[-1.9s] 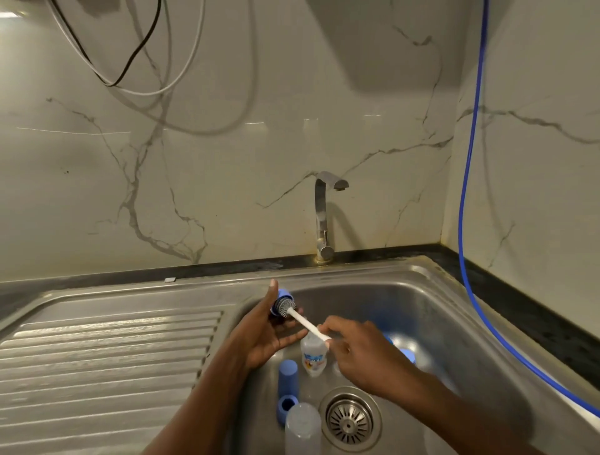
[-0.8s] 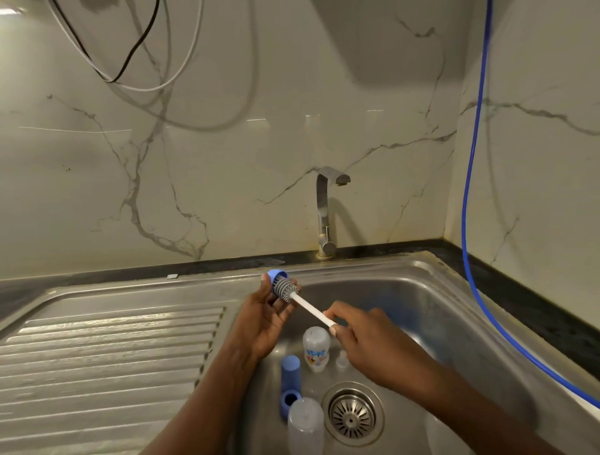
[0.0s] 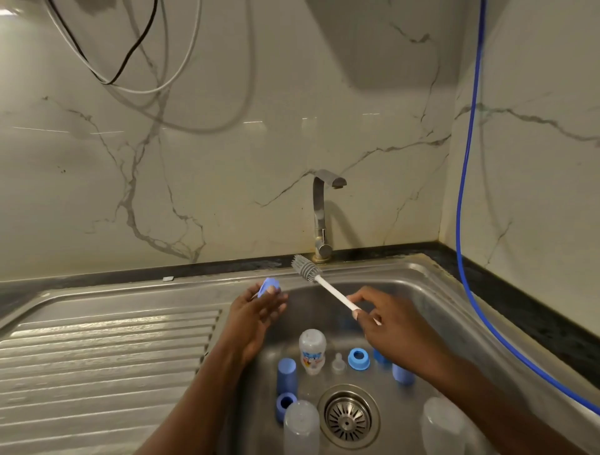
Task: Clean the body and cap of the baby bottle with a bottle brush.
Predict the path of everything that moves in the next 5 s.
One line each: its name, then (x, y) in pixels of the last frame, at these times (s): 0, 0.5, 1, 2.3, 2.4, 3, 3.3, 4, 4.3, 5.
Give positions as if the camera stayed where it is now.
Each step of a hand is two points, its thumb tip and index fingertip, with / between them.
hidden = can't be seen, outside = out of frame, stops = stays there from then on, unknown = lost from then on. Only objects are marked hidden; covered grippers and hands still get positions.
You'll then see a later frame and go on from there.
white and grey bottle brush: (358, 311) (339, 317) (339, 322) (337, 324) (349, 314) (420, 331) (428, 332) stops
periwinkle bottle screw ring: (269, 288) (284, 296) (278, 295) (270, 283) (266, 285) (347, 325) (395, 363) (424, 395) (422, 397) (419, 397)
left hand: (272, 288)/(274, 284) (296, 306)/(281, 291) (291, 303)/(275, 288) (261, 279)/(281, 282) (258, 279)/(277, 284) (346, 338)/(344, 314) (386, 372)/(393, 349) (416, 391)/(429, 377) (413, 393)/(427, 379) (397, 348)/(410, 335)
right hand: (354, 307)/(347, 304) (330, 313)/(321, 299) (329, 318)/(321, 307) (336, 324)/(330, 324) (345, 314)/(342, 313) (400, 306)/(395, 310) (410, 303)/(407, 307) (408, 302)/(405, 303) (407, 302)/(405, 301) (409, 298)/(407, 297)

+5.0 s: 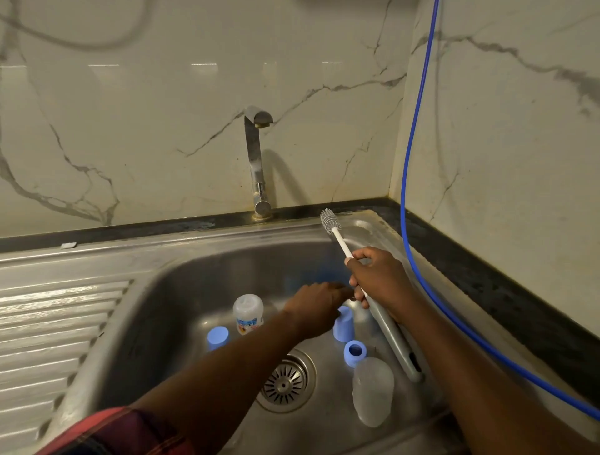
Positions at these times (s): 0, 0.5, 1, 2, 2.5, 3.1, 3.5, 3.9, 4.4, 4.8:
white and grey bottle brush: (367, 292) (364, 292) (309, 275) (282, 298) (266, 325) (266, 322) (254, 304) (260, 317) (256, 315) (254, 304)
tall periwinkle bottle cap: (344, 325) (349, 319) (188, 244) (198, 266) (170, 237) (172, 238) (201, 256) (176, 237) (179, 235) (213, 256)
left hand: (336, 309)/(351, 294) (341, 316)/(348, 302) (183, 238)/(190, 232) (212, 246)/(213, 247) (169, 240)/(180, 229) (176, 242)/(200, 242) (197, 269)/(196, 247) (174, 241)/(210, 240) (179, 239)/(210, 238) (205, 250)/(221, 257)
right hand: (348, 257)/(346, 255) (346, 255)/(345, 255) (298, 277)/(287, 258) (270, 298)/(255, 285) (246, 308)/(219, 305) (237, 298)/(211, 297) (257, 299)/(256, 317) (230, 291)/(208, 294) (232, 291)/(207, 289) (255, 302)/(247, 306)

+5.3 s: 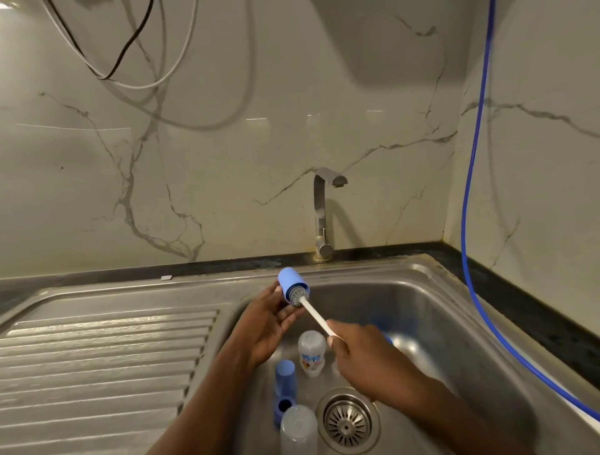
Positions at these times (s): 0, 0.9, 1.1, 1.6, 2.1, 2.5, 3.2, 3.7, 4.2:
white and grey bottle brush: (336, 338) (328, 349) (325, 336) (327, 345) (331, 331) (340, 325) (339, 319) (328, 333) (333, 325)
tall periwinkle bottle cap: (293, 285) (279, 276) (292, 288) (265, 288) (283, 287) (297, 299) (297, 289) (284, 290) (290, 299)
left hand: (282, 288)/(289, 285) (273, 271)/(298, 274) (285, 286)/(298, 292) (264, 286)/(268, 287) (280, 285)/(279, 274) (302, 293)/(298, 286) (299, 283)/(303, 287) (279, 290)/(282, 286) (300, 292)/(297, 293)
right hand: (333, 330)/(321, 333) (313, 329)/(293, 328) (324, 334)/(311, 339) (322, 340)/(313, 343) (327, 324)/(319, 331) (333, 314)/(324, 323) (331, 309)/(319, 306) (322, 325)/(313, 327) (329, 318)/(321, 329)

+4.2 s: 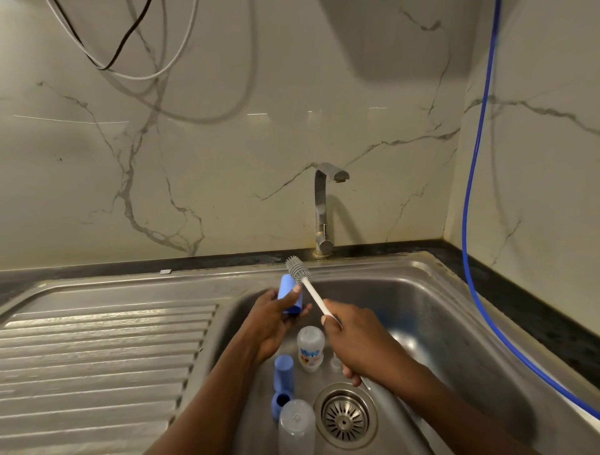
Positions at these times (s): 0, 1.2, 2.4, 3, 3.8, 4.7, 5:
white and grey bottle brush: (333, 320) (331, 322) (337, 325) (341, 323) (335, 326) (345, 322) (338, 330)
tall periwinkle bottle cap: (290, 294) (287, 280) (285, 281) (296, 286) (287, 284) (298, 285) (285, 286)
left hand: (299, 287)/(297, 288) (281, 282)/(287, 279) (279, 280)/(280, 262) (299, 285)/(296, 277) (282, 286)/(283, 275) (290, 286)/(301, 289) (285, 282)/(288, 286)

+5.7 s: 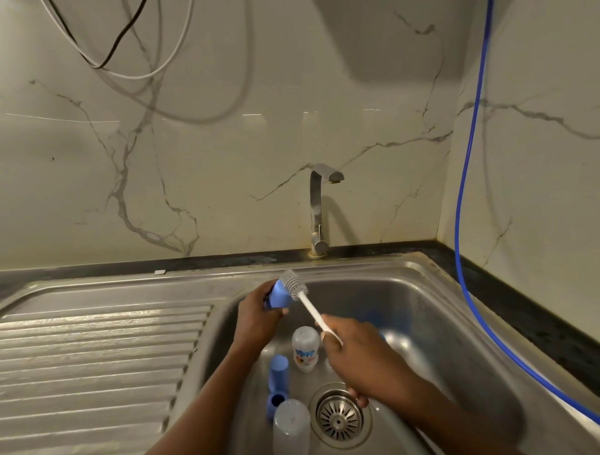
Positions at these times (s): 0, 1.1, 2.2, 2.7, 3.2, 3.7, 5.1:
white and grey bottle brush: (333, 335) (335, 320) (445, 330) (440, 333) (440, 333) (450, 309) (515, 297)
tall periwinkle bottle cap: (279, 295) (288, 286) (340, 326) (394, 353) (396, 368) stops
left hand: (286, 309)/(280, 281) (286, 298)/(286, 272) (346, 342)/(341, 310) (388, 362)/(392, 334) (391, 372)/(398, 349) (386, 352)/(387, 307) (348, 324)/(344, 293)
right hand: (330, 328)/(319, 339) (330, 312)/(319, 317) (414, 299)/(404, 295) (410, 301)/(403, 294) (411, 301)/(404, 294) (437, 301)/(430, 287) (519, 298)/(517, 294)

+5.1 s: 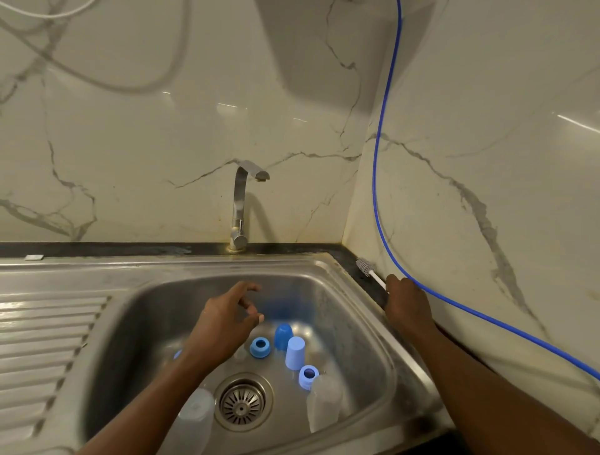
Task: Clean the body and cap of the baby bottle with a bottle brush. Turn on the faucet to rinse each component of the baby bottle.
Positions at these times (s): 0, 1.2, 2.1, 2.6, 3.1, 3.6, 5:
white and grey bottle brush: (390, 290) (413, 310) stops
small printed baby bottle: (216, 340) (216, 340) (216, 340) (216, 340) (216, 340) (216, 340) (248, 298)
left hand: (260, 312)/(259, 284) (212, 309)/(206, 291) (250, 238)/(239, 223) (239, 221)/(237, 220) (239, 220)/(237, 223) (239, 302)/(233, 284) (255, 315)/(250, 291)
right hand: (392, 290)/(392, 288) (278, 294)/(281, 284) (277, 291)/(276, 288) (274, 294)/(271, 294) (273, 295)/(272, 295) (274, 296)/(271, 295) (242, 289)/(250, 269)

